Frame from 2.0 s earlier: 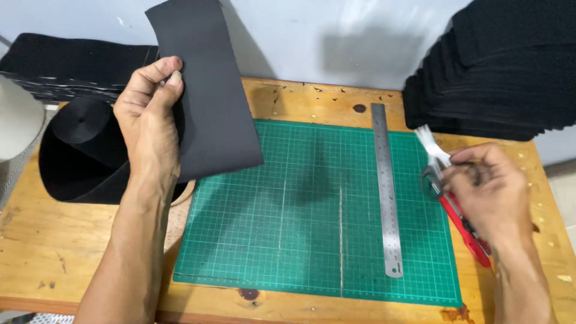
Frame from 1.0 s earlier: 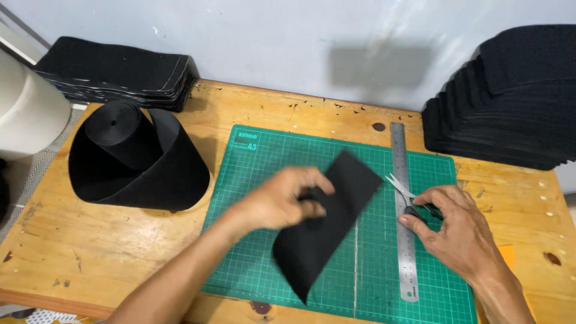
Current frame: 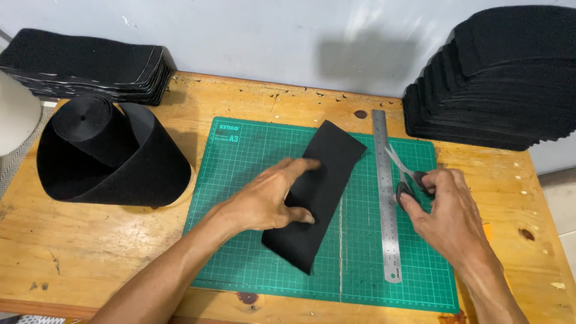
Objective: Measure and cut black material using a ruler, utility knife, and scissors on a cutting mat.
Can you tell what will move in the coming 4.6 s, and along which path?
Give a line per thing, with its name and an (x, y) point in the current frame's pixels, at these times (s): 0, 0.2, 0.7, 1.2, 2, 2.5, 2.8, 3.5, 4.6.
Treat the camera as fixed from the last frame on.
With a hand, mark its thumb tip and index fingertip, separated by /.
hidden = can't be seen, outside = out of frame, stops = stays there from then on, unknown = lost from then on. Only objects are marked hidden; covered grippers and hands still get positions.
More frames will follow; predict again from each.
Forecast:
black rectangular fabric piece: (318, 195) (318, 196) (322, 196) (313, 159) (307, 157) (262, 93) (277, 120) (280, 124) (284, 127)
black-handled scissors: (406, 175) (395, 182) (395, 180) (390, 186) (366, 168) (345, 200) (341, 199) stops
left hand: (311, 222)/(318, 164) (306, 225)/(300, 159) (313, 228)/(299, 173) (309, 165)/(302, 159) (329, 186)/(321, 151) (297, 151)/(274, 100) (300, 157)/(281, 106) (304, 159)/(284, 110) (310, 167)/(294, 117)
right hand: (403, 199)/(425, 183) (390, 202)/(404, 187) (387, 202)/(405, 190) (375, 195)/(377, 181) (350, 183)/(362, 173) (347, 208)/(354, 231) (342, 214)/(351, 234) (339, 216)/(340, 231) (340, 213)/(340, 229)

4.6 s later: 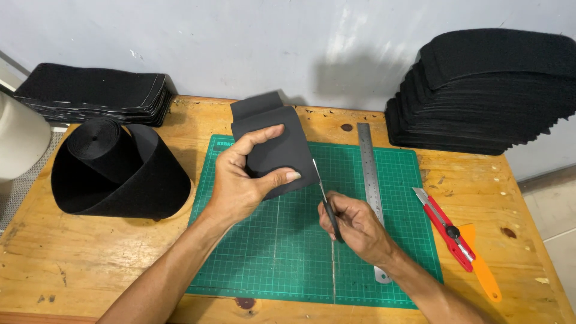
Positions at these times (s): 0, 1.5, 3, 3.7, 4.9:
black rectangular fabric piece: (272, 140) (285, 144) (290, 144) (290, 150) (289, 150)
black-handled scissors: (326, 200) (330, 193) (335, 194) (339, 188) (336, 201)
left hand: (296, 174)/(281, 131) (311, 190)/(297, 141) (310, 186)/(301, 149) (304, 177)/(298, 148) (303, 179)/(295, 149)
right hand: (326, 216)/(327, 231) (319, 207)/(330, 225) (323, 207)/(336, 224) (335, 200)/(340, 219) (327, 216)/(334, 229)

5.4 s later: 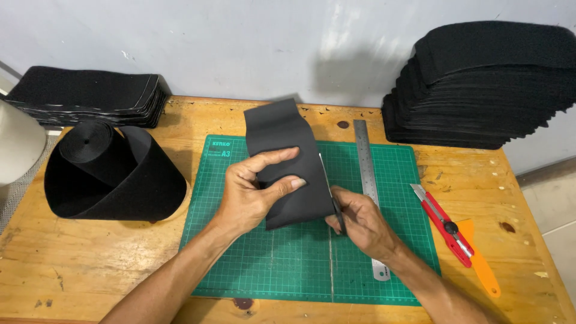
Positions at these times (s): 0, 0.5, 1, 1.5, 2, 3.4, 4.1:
left hand: (302, 184)/(295, 152) (292, 173)/(287, 145) (302, 185)/(293, 149) (303, 187)/(294, 151) (302, 185)/(297, 153) (303, 191)/(301, 158) (294, 176)/(292, 147)

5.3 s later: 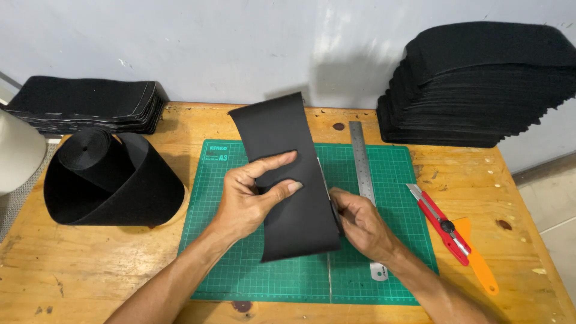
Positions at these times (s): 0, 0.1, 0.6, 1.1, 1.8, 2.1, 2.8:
black rectangular fabric piece: (290, 175) (291, 177) (293, 199) (294, 201) (294, 204) (299, 211) (300, 213)

